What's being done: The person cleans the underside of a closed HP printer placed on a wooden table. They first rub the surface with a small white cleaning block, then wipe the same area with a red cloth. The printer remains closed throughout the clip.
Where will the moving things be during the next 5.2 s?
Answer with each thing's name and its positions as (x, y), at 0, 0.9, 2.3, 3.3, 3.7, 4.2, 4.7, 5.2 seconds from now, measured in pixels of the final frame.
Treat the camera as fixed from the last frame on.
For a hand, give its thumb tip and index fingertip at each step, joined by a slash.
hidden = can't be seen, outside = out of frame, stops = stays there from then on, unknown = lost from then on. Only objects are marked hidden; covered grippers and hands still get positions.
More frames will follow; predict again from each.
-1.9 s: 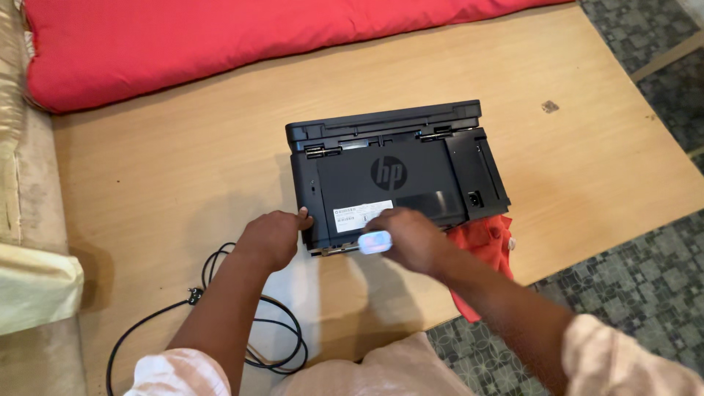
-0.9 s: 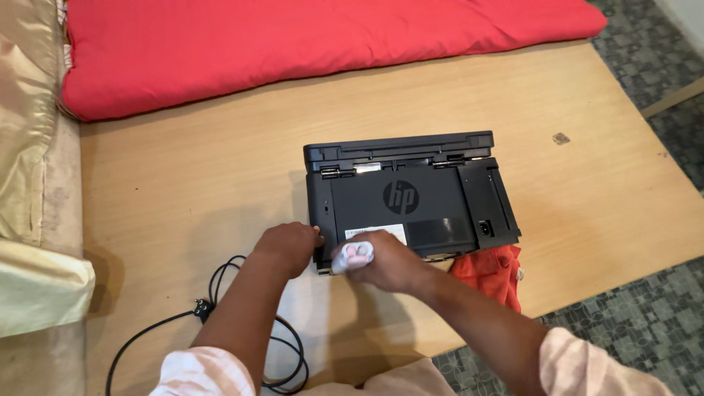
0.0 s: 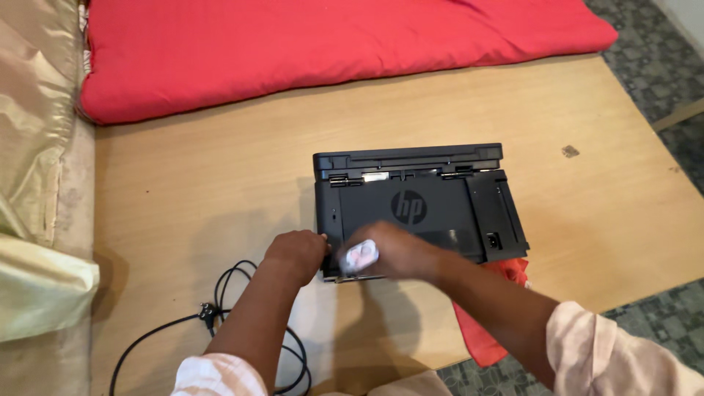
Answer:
small white cleaning brush block: (360, 257) (365, 234) (363, 231) (356, 226) (356, 176) (356, 226) (453, 249) (369, 274)
left hand: (325, 243)/(320, 253) (315, 249)/(318, 252) (329, 221)/(327, 230) (304, 244)/(330, 218) (308, 256)/(335, 232) (312, 246)/(334, 218) (331, 261)/(344, 229) (325, 254)/(343, 234)
right hand: (365, 271)/(346, 259) (356, 260)/(365, 246) (354, 257)/(362, 238) (347, 253)/(358, 237) (347, 202)/(359, 191) (349, 247)/(354, 234) (442, 264)/(432, 243) (367, 287)/(356, 262)

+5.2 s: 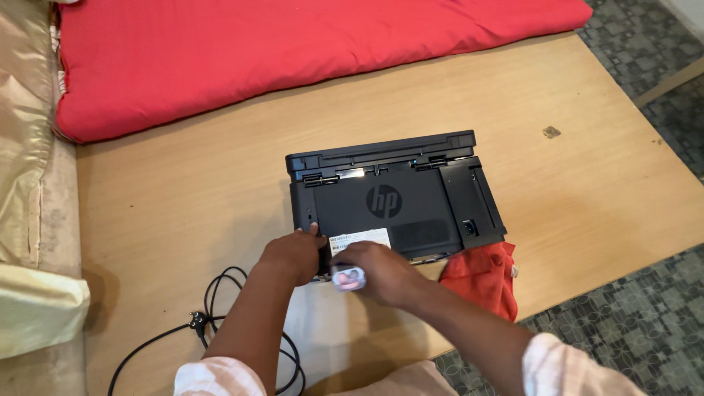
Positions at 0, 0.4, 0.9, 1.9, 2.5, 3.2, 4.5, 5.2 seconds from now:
small white cleaning brush block: (349, 277) (446, 255) (365, 262) (349, 271) (462, 252) (407, 289) (455, 230) (461, 232)
left hand: (307, 260)/(325, 239) (307, 253)/(317, 241) (311, 254)/(323, 234) (307, 255)/(322, 239) (334, 244)/(339, 243) (341, 252)/(353, 239) (343, 255)/(358, 234) (347, 249)/(355, 237)
right hand: (348, 290)/(335, 266) (440, 269)/(426, 245) (363, 276)/(357, 258) (349, 282)/(341, 265) (459, 261)/(444, 241) (415, 291)/(396, 267) (473, 242)/(469, 237) (472, 243)/(469, 239)

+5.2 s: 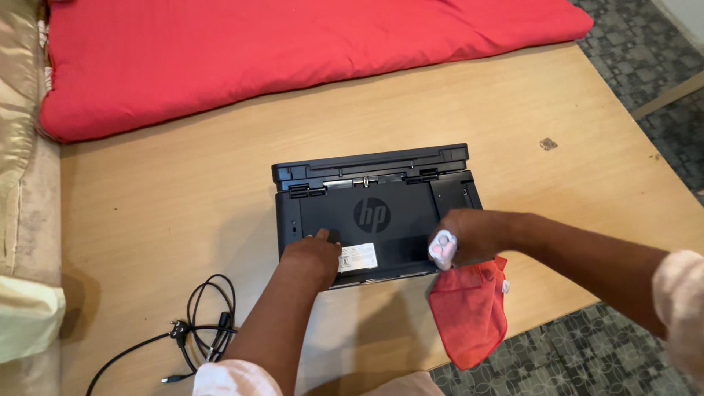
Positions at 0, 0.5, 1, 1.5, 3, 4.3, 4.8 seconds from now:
small white cleaning brush block: (442, 250) (456, 249) (402, 252) (331, 224) (435, 255) (443, 206) (454, 199)
left hand: (325, 263)/(335, 250) (317, 264)/(334, 250) (274, 276)/(300, 238) (274, 262)/(304, 238) (340, 238)/(337, 228) (378, 257)/(390, 231) (375, 247)/(381, 231)
right hand: (453, 261)/(450, 257) (456, 265)/(435, 244) (391, 269)/(387, 251) (324, 250)/(328, 239) (428, 265)/(423, 243) (439, 228)/(435, 215) (450, 221)/(444, 207)

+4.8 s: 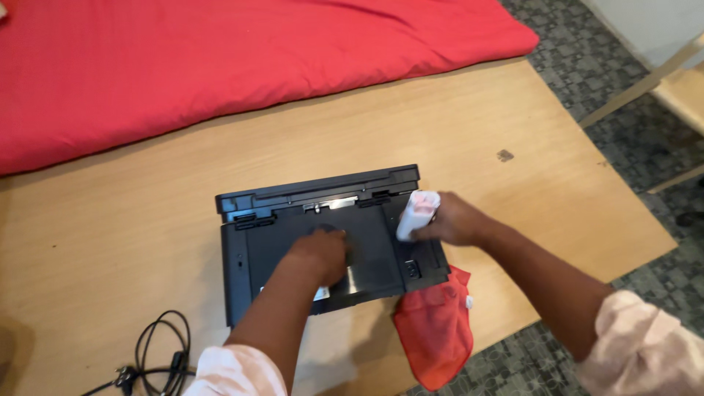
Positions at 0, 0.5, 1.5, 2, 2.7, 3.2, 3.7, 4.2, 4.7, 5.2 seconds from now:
small white cleaning brush block: (417, 216) (397, 200) (371, 198) (352, 232) (469, 319) (469, 325) (415, 300) (383, 328) stops
red cleaning cloth: (436, 327) (436, 327) (436, 327) (436, 327) (436, 327) (436, 327) (553, 300) (557, 313) (539, 330) (404, 283)
left hand: (339, 268)/(347, 249) (281, 265)/(287, 225) (285, 265)/(289, 229) (296, 261)/(296, 226) (488, 317)/(477, 289) (497, 317)/(477, 285) (438, 313)/(425, 288) (519, 323)/(499, 290) (503, 317)/(492, 309) (381, 235)/(386, 223)
right hand: (414, 239)/(408, 224) (391, 218)/(378, 202) (363, 212)/(352, 200) (344, 246)/(333, 231) (479, 346)/(459, 314) (508, 316)/(511, 294) (504, 305)/(524, 292) (527, 313)/(522, 298) (517, 297)/(505, 301) (404, 266)/(397, 242)

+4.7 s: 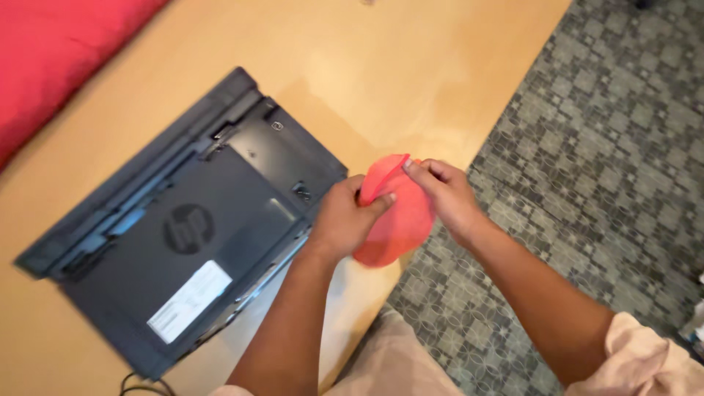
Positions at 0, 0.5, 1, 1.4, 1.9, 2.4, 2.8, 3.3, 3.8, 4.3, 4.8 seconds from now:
red cleaning cloth: (394, 211) (232, 211) (179, 201) (200, 215) (208, 212) (226, 196) (243, 197) (230, 215) (218, 212) (237, 190) (201, 211)
left hand: (391, 199)/(384, 193) (147, 174)/(166, 150) (98, 224)/(77, 201) (70, 211)/(103, 223) (90, 272)/(92, 237) (83, 265)/(93, 232) (151, 243)/(142, 245) (125, 352)/(174, 309) (117, 238)/(109, 211) (123, 270)/(79, 232) (96, 284)/(83, 236)
right hand: (410, 164)/(405, 174) (214, 201)/(209, 168) (146, 180)/(168, 129) (149, 271)/(110, 210) (155, 233)/(124, 181) (214, 206)/(140, 183) (220, 200)/(180, 160) (187, 195)/(169, 153) (215, 208)/(187, 159) (198, 205)/(160, 154) (170, 233)/(84, 202)

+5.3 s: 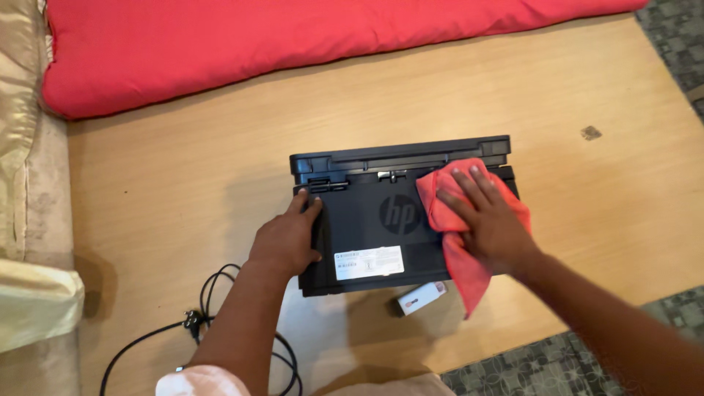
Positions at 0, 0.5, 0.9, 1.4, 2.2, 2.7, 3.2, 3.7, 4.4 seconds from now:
red cleaning cloth: (470, 222) (473, 227) (421, 240) (390, 224) (373, 227) (361, 256) (341, 269) (458, 233) (461, 229)
left hand: (315, 262)/(317, 200) (310, 272)/(313, 201) (310, 270)/(313, 200) (311, 270)/(314, 200) (293, 224)/(300, 186) (292, 223)/(300, 190) (295, 237)/(299, 192) (300, 231)/(301, 186) (313, 261)/(304, 191)
right hand: (456, 238)/(440, 192) (453, 241)/(440, 191) (399, 280)/(374, 231) (371, 242)/(340, 190) (347, 254)/(320, 205) (360, 302)/(318, 275) (344, 335)/(294, 295) (424, 253)/(414, 202) (459, 242)/(433, 193)

